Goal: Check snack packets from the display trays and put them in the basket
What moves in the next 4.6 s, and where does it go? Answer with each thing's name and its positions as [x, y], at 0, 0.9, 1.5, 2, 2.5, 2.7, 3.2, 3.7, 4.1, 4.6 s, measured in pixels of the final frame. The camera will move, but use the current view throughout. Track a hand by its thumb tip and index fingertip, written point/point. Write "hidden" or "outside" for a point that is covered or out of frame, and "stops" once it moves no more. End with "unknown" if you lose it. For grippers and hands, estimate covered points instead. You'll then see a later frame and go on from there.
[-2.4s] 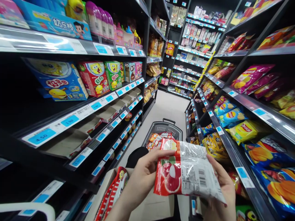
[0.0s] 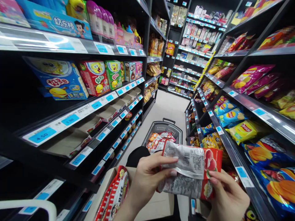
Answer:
red and white QQ candy packet: [190, 170] [188, 169] [189, 171] [185, 173] [192, 169] [199, 170] [188, 168] [197, 181] [175, 147] [188, 160]
left hand: [177, 170]/[176, 162] [172, 158]/[170, 171] [182, 174]/[182, 177] [175, 161]/[173, 161] [176, 168]/[178, 154] [173, 157]/[177, 161] [170, 154]/[169, 165] [197, 183]/[192, 156] [180, 159]/[160, 141] [175, 163]/[163, 138]
right hand: [208, 174]/[209, 174] [208, 166]/[204, 172] [200, 174]/[199, 177] [202, 170]/[204, 165] [219, 182]/[211, 162] [208, 174]/[207, 175] [210, 167]/[206, 173] [211, 160]/[205, 155] [189, 167]/[208, 145] [206, 171]/[211, 170]

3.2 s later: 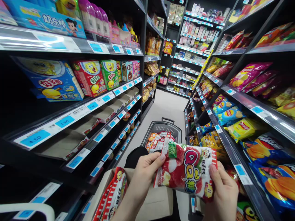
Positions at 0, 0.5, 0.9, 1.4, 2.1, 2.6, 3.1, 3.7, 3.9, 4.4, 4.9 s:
red and white QQ candy packet: [186, 169] [196, 181] [173, 148] [186, 161] [193, 175] [196, 176] [197, 165] [174, 153] hidden hidden hidden
red and white QQ candy packet: [116, 195] [116, 195] [116, 195] [116, 195] [116, 195] [116, 195] [116, 195] [129, 182] [133, 178] [144, 167] [168, 159]
left hand: [168, 155]/[167, 165] [195, 184]/[190, 156] [178, 159]/[157, 142] [173, 164]/[161, 139] [188, 192]/[187, 162] [187, 181]/[187, 178] [155, 169]/[157, 154] [121, 185]/[121, 176] [117, 183]/[119, 165] [139, 174]/[150, 161] [147, 155]/[148, 145]
right hand: [208, 167]/[204, 173] [209, 159]/[203, 154] [187, 167]/[206, 144] [204, 171]/[209, 169] [213, 177]/[213, 180] unknown

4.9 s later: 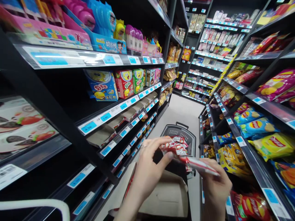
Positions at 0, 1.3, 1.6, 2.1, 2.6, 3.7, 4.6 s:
red and white QQ candy packet: [189, 160] [199, 166] [194, 172] [201, 175] [201, 175] [195, 164] [204, 176]
left hand: [171, 152]/[171, 144] [182, 162]/[184, 169] [183, 160]/[181, 163] [180, 170]/[187, 153] [187, 161]/[188, 169] [193, 173]/[196, 153] [194, 174]/[197, 174]
right hand: [199, 168]/[203, 165] [216, 176]/[212, 179] [214, 174]/[218, 174] [221, 188]/[221, 179] [230, 180]/[227, 185] [216, 171]/[226, 157] [222, 182]/[222, 181]

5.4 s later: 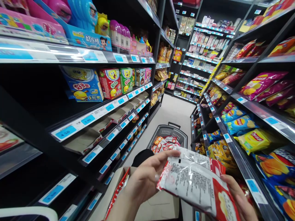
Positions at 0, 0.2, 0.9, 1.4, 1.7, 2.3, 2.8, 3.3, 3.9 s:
red and white QQ candy packet: [197, 183] [202, 181] [197, 165] [198, 184] [190, 199] [172, 152] [187, 166] [183, 166] [179, 174]
left hand: [168, 179]/[179, 155] [182, 176]/[182, 162] [170, 156]/[166, 176] [177, 165]/[168, 163] [179, 218]/[191, 186] [173, 157]/[172, 151] [179, 176]/[174, 142] [174, 163]/[176, 167] [170, 162]/[169, 161]
right hand: [234, 188]/[215, 178] [221, 188]/[217, 177] [214, 174]/[216, 176] [227, 188]/[219, 180] [218, 186]/[214, 185] [205, 181]/[207, 151] [204, 177]/[208, 175] [199, 175]/[199, 178] [203, 175]/[202, 174]

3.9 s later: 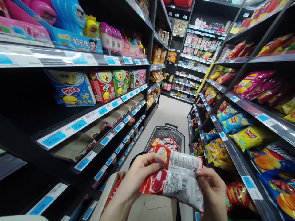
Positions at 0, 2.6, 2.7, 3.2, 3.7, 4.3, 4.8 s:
red and white QQ candy packet: [115, 190] [123, 213] [128, 204] [176, 177] [183, 187] [173, 150] [185, 165]
cardboard display tray: [141, 201] [141, 201] [141, 201] [143, 196] [165, 200] stops
left hand: [164, 165]/[163, 164] [150, 156]/[149, 156] [141, 155]/[135, 154] [133, 174]/[136, 170] [173, 195]/[174, 162] [164, 153]/[152, 139] [165, 176]/[162, 146]
right hand: [198, 176]/[198, 175] [122, 202]/[118, 197] [129, 198]/[123, 194] [172, 172]/[173, 167] [174, 174]/[170, 166] [169, 171]/[183, 148] [190, 173]/[186, 168]

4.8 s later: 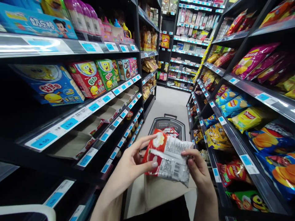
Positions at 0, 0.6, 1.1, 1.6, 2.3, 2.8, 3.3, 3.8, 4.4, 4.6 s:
red and white QQ candy packet: [169, 158] [172, 162] [174, 160] [172, 171] [186, 160] [179, 159] [173, 157] [169, 144] [181, 164] [183, 163]
left hand: [161, 165]/[157, 137] [165, 164]/[164, 147] [164, 156]/[165, 160] [163, 155]/[159, 156] [166, 165]/[171, 165] [162, 146]/[166, 148] [156, 142]/[159, 139] [173, 157]/[176, 145] [170, 162]/[163, 139] [168, 161]/[167, 161]
right hand: [188, 159]/[183, 155] [192, 170]/[194, 155] [198, 164]/[194, 166] [200, 168]/[199, 167] [207, 161]/[207, 166] [202, 159]/[202, 168] [193, 161]/[191, 162] [177, 167]/[168, 163] [197, 171]/[201, 161] [198, 168]/[200, 165]

